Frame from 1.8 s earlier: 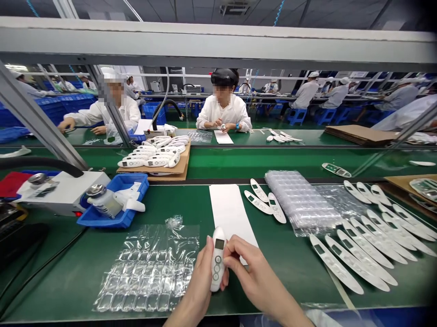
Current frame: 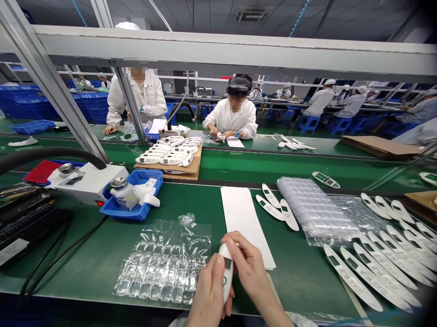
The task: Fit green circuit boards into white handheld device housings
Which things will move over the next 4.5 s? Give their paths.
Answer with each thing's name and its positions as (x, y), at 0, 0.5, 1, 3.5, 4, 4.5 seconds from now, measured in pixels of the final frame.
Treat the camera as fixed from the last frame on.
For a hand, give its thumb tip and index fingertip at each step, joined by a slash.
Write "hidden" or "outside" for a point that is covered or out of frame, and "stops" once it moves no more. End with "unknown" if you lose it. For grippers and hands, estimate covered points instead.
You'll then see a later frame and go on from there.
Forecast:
white assembled handheld thermometer: (225, 272) (212, 269) (198, 260) hidden (168, 171) (174, 168)
cardboard tray stacked with white devices: (170, 155) (170, 155) (170, 155) (204, 157) stops
left hand: (222, 253)/(232, 273) (205, 247)/(221, 277) (217, 271)/(212, 258) unknown
right hand: (228, 243)/(220, 243) (213, 248)/(208, 242) (206, 246)/(196, 237) (230, 163)/(228, 166) stops

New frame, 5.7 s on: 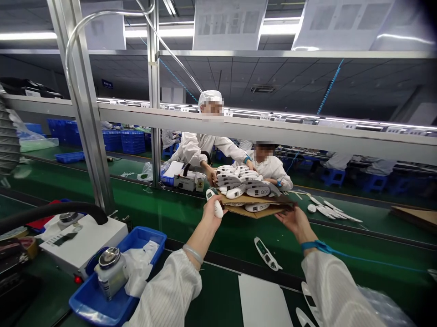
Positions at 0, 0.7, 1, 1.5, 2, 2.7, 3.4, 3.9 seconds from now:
white assembled handheld thermometer: (215, 203) (219, 193) (220, 190) (220, 188) (192, 195) (182, 213) (116, 220) (116, 220)
cardboard tray stacked with white devices: (247, 191) (245, 178) (244, 174) (241, 167) (240, 153) stops
white housing with green circuit board: (268, 254) (268, 254) (268, 254) (268, 254) (268, 254) (213, 224) hidden hidden
left hand: (217, 194)/(221, 196) (220, 182)/(222, 184) (221, 178)/(224, 180) (222, 176)/(225, 178) (194, 189)/(194, 192) (187, 214)/(183, 208) (217, 304)/(214, 299) outside

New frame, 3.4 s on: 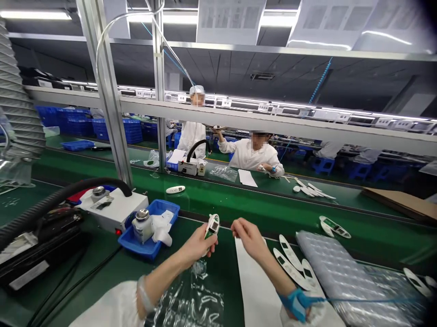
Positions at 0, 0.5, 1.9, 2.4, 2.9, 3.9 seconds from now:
white housing with green circuit board: (212, 230) outside hidden hidden outside outside
white front cover with buttons: (290, 270) (290, 270) (290, 270) (289, 269) outside outside
left hand: (220, 235)/(218, 235) (177, 292)/(178, 296) unknown
right hand: (234, 220)/(233, 231) (206, 262)/(210, 278) outside (280, 250)/(276, 248) (185, 312)/(180, 307) outside

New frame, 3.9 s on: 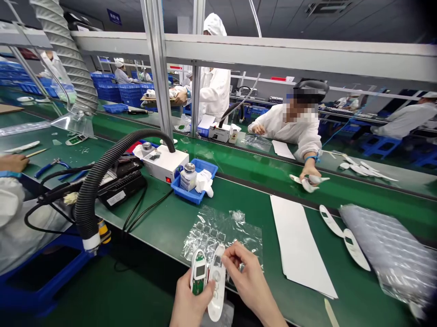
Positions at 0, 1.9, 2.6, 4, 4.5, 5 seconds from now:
white housing with green circuit board: (199, 272) (67, 299) (101, 304) (130, 302) (129, 303) (148, 292)
white front cover with buttons: (217, 282) (77, 286) (140, 301) hidden (160, 304) (165, 293)
left hand: (215, 278)/(211, 279) (57, 279)/(83, 289) (93, 281)/(117, 278) (137, 278)/(152, 276) (135, 280)/(145, 278) (170, 290)/(166, 279)
right hand: (224, 254)/(228, 267) (87, 260)/(88, 279) (154, 276)/(138, 297) unknown

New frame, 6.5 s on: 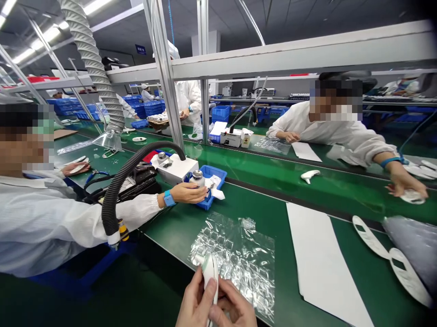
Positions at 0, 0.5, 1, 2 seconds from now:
white housing with green circuit board: (207, 280) (259, 287) (321, 296) (317, 283)
white front cover with buttons: (214, 282) (266, 291) (330, 304) (320, 282)

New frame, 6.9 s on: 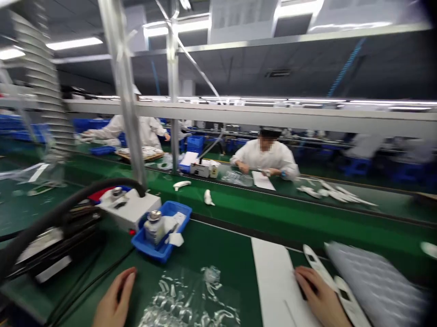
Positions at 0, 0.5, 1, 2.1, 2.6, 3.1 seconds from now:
white paper sheet: (302, 312) (302, 312) (302, 312) (302, 312) outside outside
right hand: (299, 276)/(296, 278) (328, 280)/(322, 277) (320, 280)/(318, 278) outside unknown

